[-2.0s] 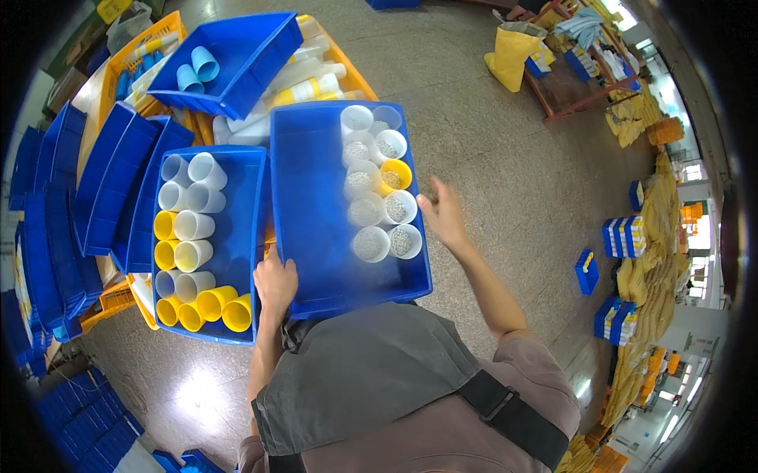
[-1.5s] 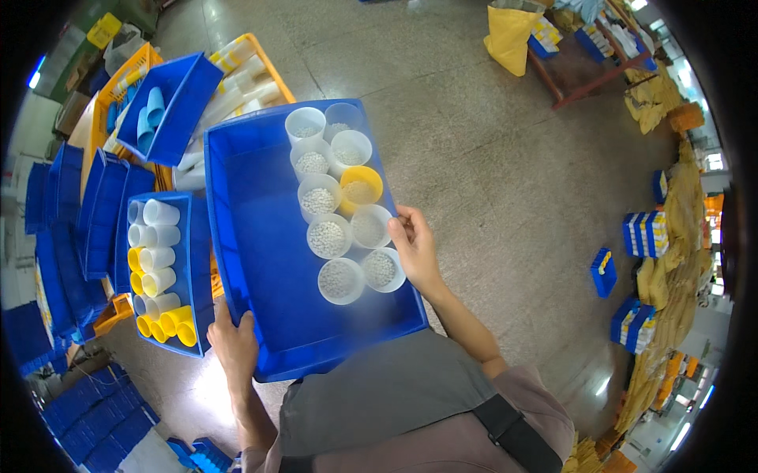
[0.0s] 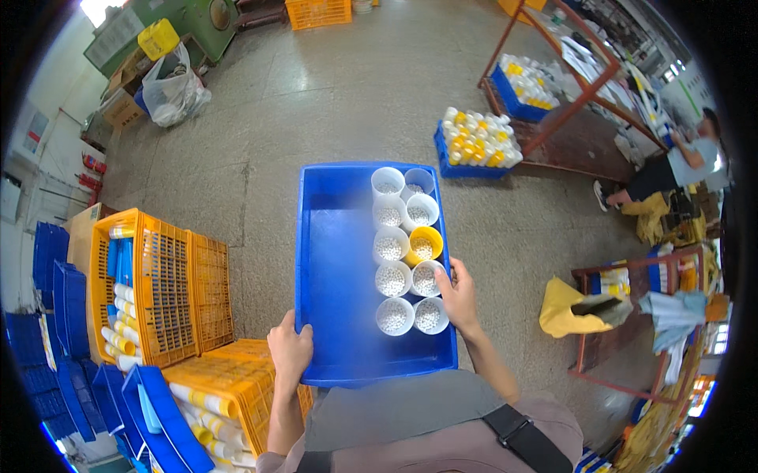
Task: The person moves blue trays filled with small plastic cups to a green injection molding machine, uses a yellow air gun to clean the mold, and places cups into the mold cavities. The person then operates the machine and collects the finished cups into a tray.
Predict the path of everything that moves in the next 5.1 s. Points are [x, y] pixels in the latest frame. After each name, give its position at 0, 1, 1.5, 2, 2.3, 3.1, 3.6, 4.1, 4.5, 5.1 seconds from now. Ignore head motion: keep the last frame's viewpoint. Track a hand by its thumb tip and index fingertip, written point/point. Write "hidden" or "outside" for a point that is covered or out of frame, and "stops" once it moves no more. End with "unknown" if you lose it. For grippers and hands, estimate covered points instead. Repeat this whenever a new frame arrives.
blue tray with cups of white pellets: [373, 274] [265, 17] outside outside outside outside outside outside outside outside
left hand: [305, 325]/[301, 315] [238, 34]/[236, 36] [233, 1]/[233, 2] outside outside outside outside outside outside outside
right hand: [437, 270]/[439, 259] [295, 4]/[298, 9] outside outside outside outside outside outside outside outside

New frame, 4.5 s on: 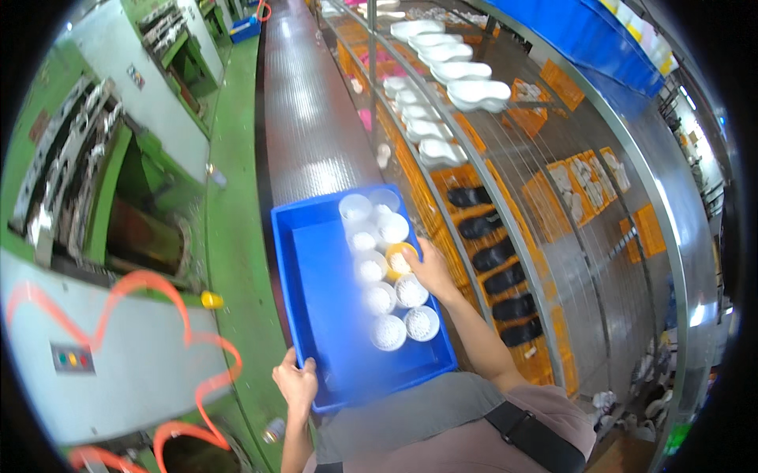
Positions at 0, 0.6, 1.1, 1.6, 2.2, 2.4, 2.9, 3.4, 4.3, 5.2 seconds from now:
blue tray with cups of white pellets: [358, 296] [309, 108] [304, 45] [302, 15] [301, 2] outside outside outside outside outside
left hand: [308, 360]/[305, 350] [268, 132]/[267, 130] [273, 56]/[272, 56] [280, 21]/[279, 21] [285, 5]/[284, 5] outside outside outside outside outside
right hand: [403, 251]/[414, 238] [344, 91]/[349, 94] [330, 37]/[334, 40] [322, 11]/[326, 14] outside/[319, 2] outside outside outside outside outside

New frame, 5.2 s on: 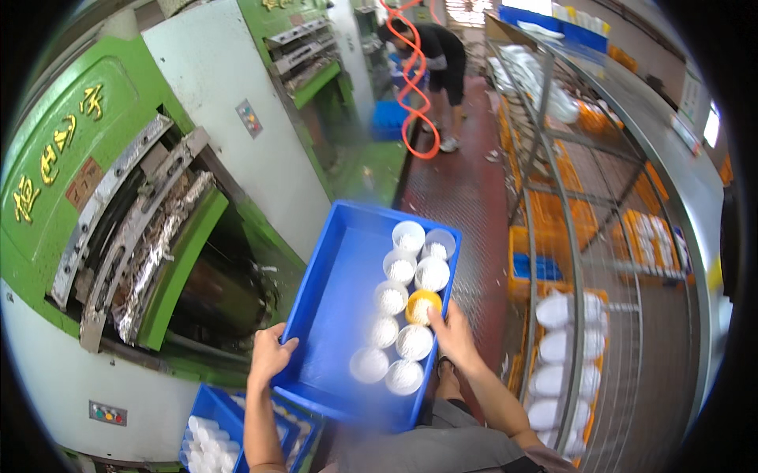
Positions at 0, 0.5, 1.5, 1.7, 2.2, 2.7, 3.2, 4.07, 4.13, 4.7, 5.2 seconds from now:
blue tray with cups of white pellets: [370, 313] [340, 243] [349, 180] [353, 192] [364, 184] [383, 177] [378, 134] [390, 125] [392, 106] [401, 114] [400, 119]
orange coiled air hose: [413, 89] [413, 89] [413, 89] [447, 84] [516, 49] [542, 63] [490, 49] [402, 39] [395, 39] stops
left hand: [299, 343]/[297, 336] [284, 271]/[280, 265] [306, 208]/[302, 205] [305, 205]/[305, 201] [312, 196]/[310, 194] [336, 188]/[334, 188] [341, 140]/[342, 139] [353, 119]/[351, 121] [356, 119]/[354, 121] [417, 126]/[417, 129] [398, 135]/[394, 142]
right hand: [430, 312]/[438, 306] [398, 226]/[397, 227] [411, 161]/[409, 165] [428, 140]/[424, 140] [520, 85]/[523, 83] [515, 57]/[515, 50] [455, 78]/[453, 70] [433, 97]/[428, 105] [421, 92]/[415, 100] [401, 92]/[394, 98] [397, 103]/[394, 110]

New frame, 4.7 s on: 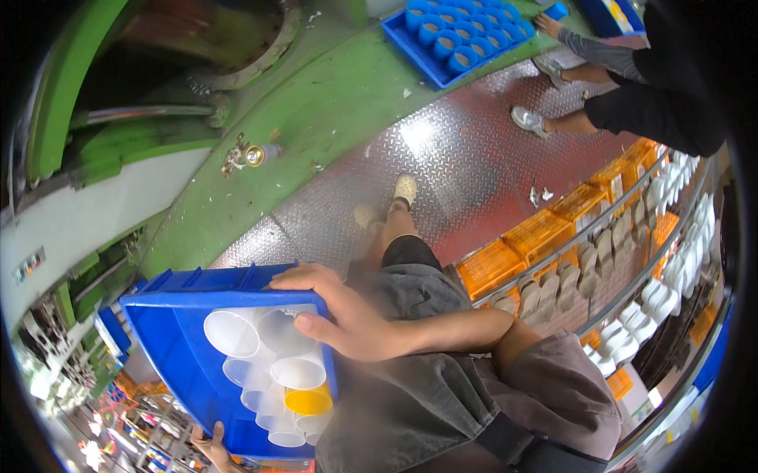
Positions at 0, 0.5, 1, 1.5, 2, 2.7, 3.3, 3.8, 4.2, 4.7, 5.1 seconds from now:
blue tray with cups of white pellets: [237, 361] [259, 318] [295, 234] [342, 257] [380, 278] [370, 365] [343, 351] [246, 260] [212, 249] [208, 215] [210, 210]
left hand: [218, 420]/[214, 421] [211, 371]/[203, 368] [229, 343]/[214, 341] [285, 376]/[284, 387] [314, 388]/[315, 400] [306, 409]/[305, 417] [266, 361]/[262, 359] [201, 274]/[194, 269] [183, 250]/[179, 244] [183, 216]/[182, 209] [183, 212]/[181, 203]
right hand: [297, 321]/[279, 282] [340, 218]/[326, 209] unknown

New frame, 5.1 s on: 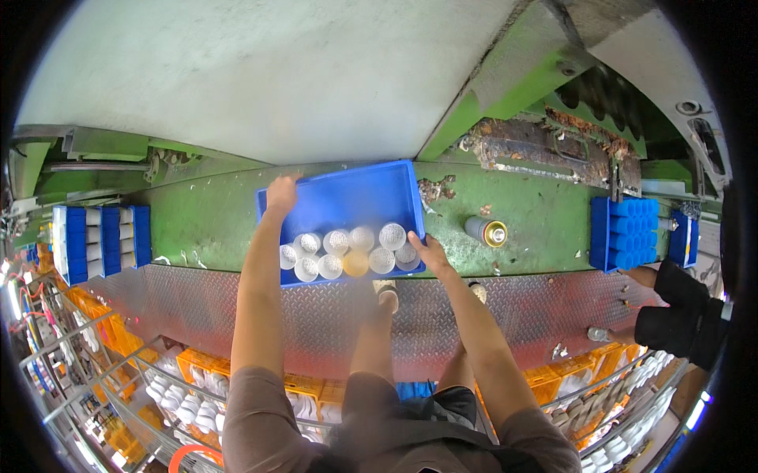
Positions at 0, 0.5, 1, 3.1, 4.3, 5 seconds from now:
orange coiled air hose: [195, 455] [195, 455] [195, 455] hidden [606, 308] [527, 337]
left hand: [295, 189]/[299, 176] [332, 330]/[322, 317] [416, 382]/[409, 373] unknown
right hand: [409, 235]/[420, 237] [431, 336]/[436, 319] [486, 395]/[482, 387] unknown

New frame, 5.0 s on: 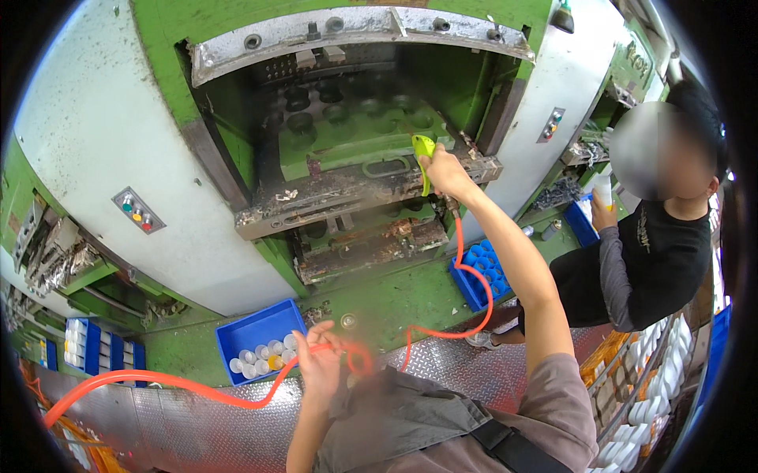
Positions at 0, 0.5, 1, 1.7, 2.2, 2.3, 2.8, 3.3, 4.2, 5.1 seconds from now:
yellow air gun: [426, 161] [431, 165] [416, 258] [434, 294] [425, 316] [411, 327] [362, 372] [353, 371] [470, 221] [462, 237]
orange coiled air hose: [343, 352] [356, 377] [345, 389] [329, 390] [320, 387] [316, 385] [297, 380] [280, 380] [330, 404] [361, 398]
left hand: [291, 331]/[328, 325] [320, 359]/[364, 360] [333, 369]/[362, 367] [330, 366]/[359, 365] [340, 359]/[365, 361] [344, 358]/[367, 358] [334, 349]/[348, 355] [320, 347]/[331, 354] [347, 420]/[332, 412] [375, 432]/[373, 406]
right hand: [420, 158]/[435, 158] [432, 165]/[442, 166] [426, 266]/[425, 262] [432, 303]/[436, 297] [425, 322]/[424, 315] [415, 332]/[414, 319] [376, 381]/[378, 367] [385, 387]/[375, 377] [469, 247]/[455, 235] [457, 264]/[442, 251]

